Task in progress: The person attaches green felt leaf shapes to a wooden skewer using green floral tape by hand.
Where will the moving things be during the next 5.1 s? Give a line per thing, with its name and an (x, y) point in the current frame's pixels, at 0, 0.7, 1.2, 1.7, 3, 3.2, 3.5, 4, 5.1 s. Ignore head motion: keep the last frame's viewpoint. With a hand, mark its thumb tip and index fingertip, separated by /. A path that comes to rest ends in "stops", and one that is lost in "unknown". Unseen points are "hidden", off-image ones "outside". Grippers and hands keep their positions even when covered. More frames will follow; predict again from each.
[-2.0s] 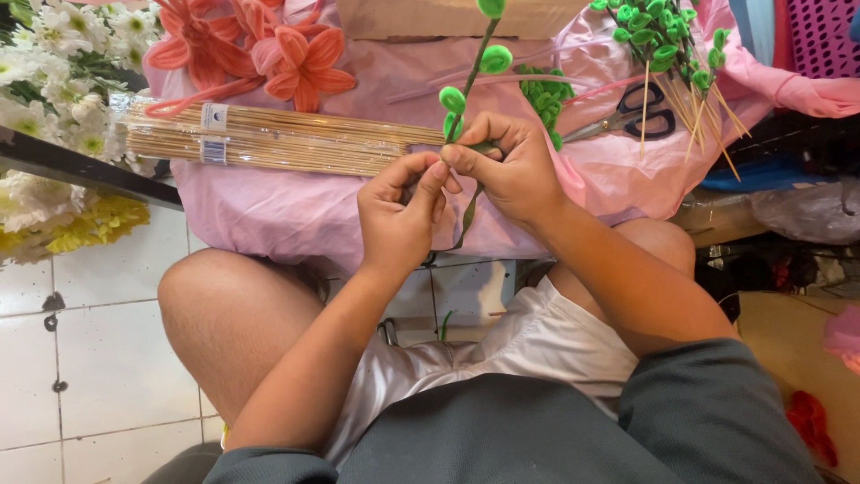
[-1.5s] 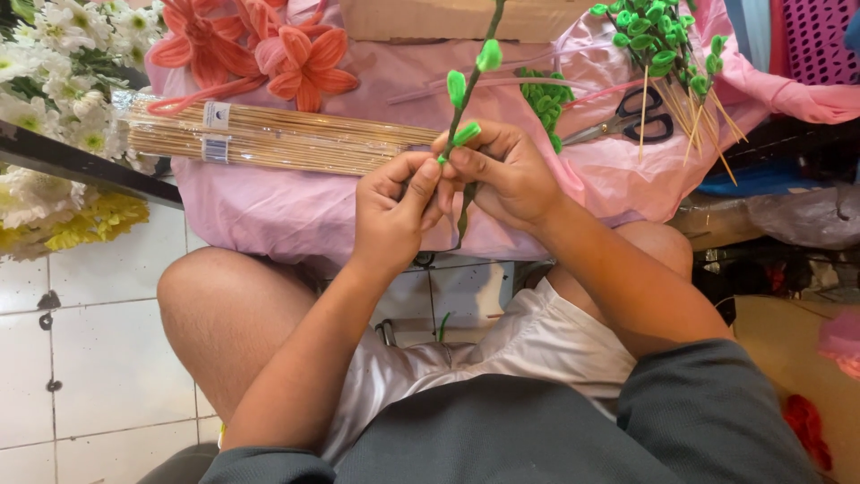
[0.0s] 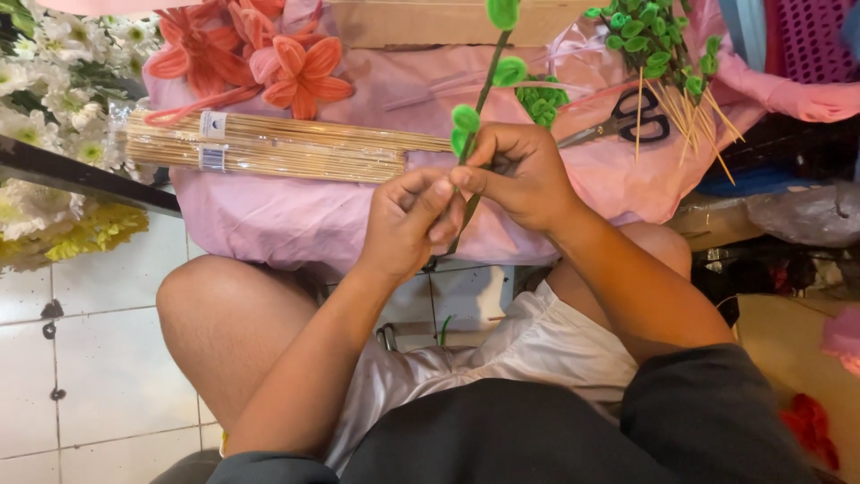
skewer stem with green leaves: (484, 91) (481, 88) (501, 96) (485, 80) (481, 80) (482, 80) (482, 75) (488, 78) (424, 106)
left hand: (448, 180)/(460, 185) (461, 186)/(465, 178) (449, 177)/(471, 197) (447, 169)/(467, 177) (456, 186)/(456, 180) (450, 180)/(463, 175) (449, 180)/(470, 183) (468, 182)/(471, 169) (411, 156)/(424, 125)
right hand: (451, 174)/(467, 170) (450, 161)/(464, 170) (466, 167)/(450, 161) (450, 161)/(455, 165) (454, 167)/(457, 176) (455, 163)/(461, 165) (454, 174)/(458, 172) (455, 175)/(465, 177) (446, 219)/(458, 214)

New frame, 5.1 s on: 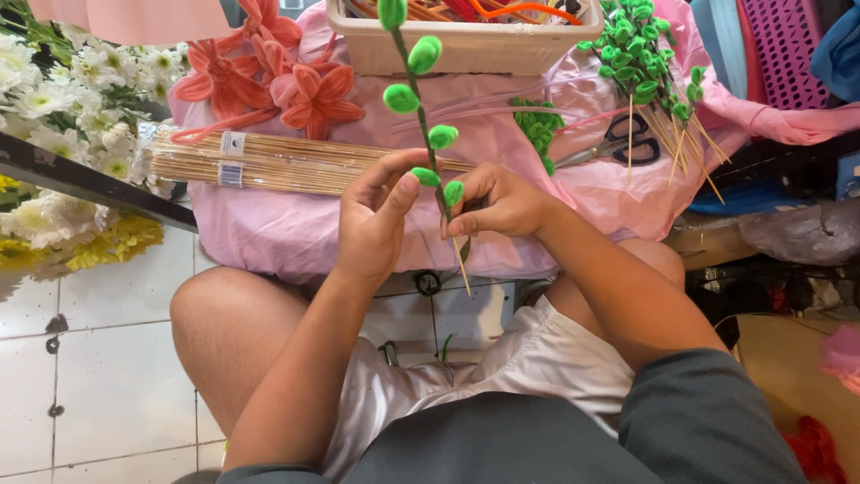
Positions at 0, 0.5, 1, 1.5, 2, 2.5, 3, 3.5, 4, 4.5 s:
skewer stem with green leaves: (425, 132) (450, 125) (468, 123) (442, 129) (441, 129) (417, 141) (467, 117) (480, 127) (450, 123) (494, 132)
left hand: (413, 177)/(424, 149) (456, 207)/(443, 188) (442, 192)/(437, 175) (425, 183)/(428, 177) (425, 182)/(429, 170) (422, 184)/(430, 181) (448, 201)/(442, 193) (449, 196)/(464, 205) (436, 182)/(432, 187) (423, 186)/(416, 208)
right hand: (445, 235)/(456, 231) (447, 195)/(452, 195) (444, 189)/(442, 187) (441, 189)/(440, 179) (436, 195)/(439, 186) (424, 212)/(423, 196) (446, 178)/(448, 175) (456, 192)/(453, 187) (437, 195)/(441, 206) (432, 190)/(429, 197)

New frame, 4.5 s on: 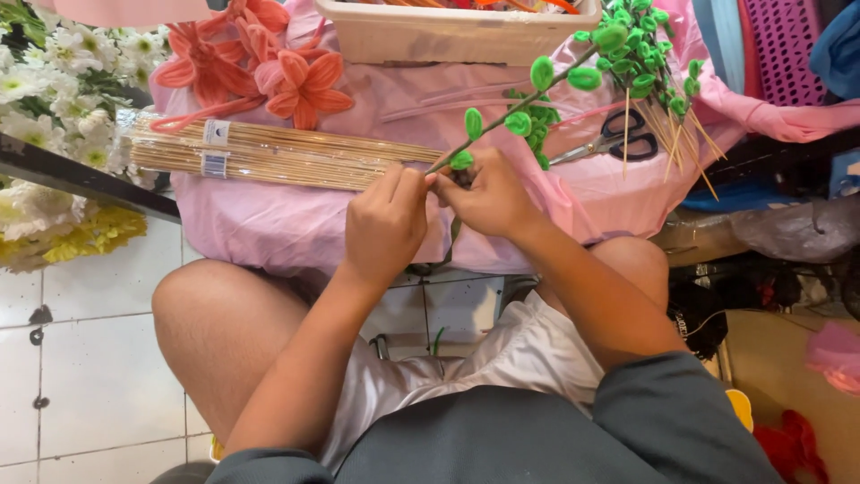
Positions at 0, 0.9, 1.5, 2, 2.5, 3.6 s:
skewer stem with green leaves: (500, 121) (381, 105) (393, 94) (358, 91) (427, 76) hidden
green floral tape: (453, 239) (444, 238) (441, 232) (419, 277) stops
left hand: (427, 175)/(418, 197) (373, 146)/(402, 141) (387, 150)/(404, 165) (373, 136)/(395, 141) (449, 154)/(458, 137) (443, 190)/(393, 184)
right hand: (434, 179)/(431, 187) (406, 147)/(399, 172) (416, 155)/(410, 159) (430, 145)/(433, 159) (464, 196)/(458, 193) (444, 205)/(427, 185)

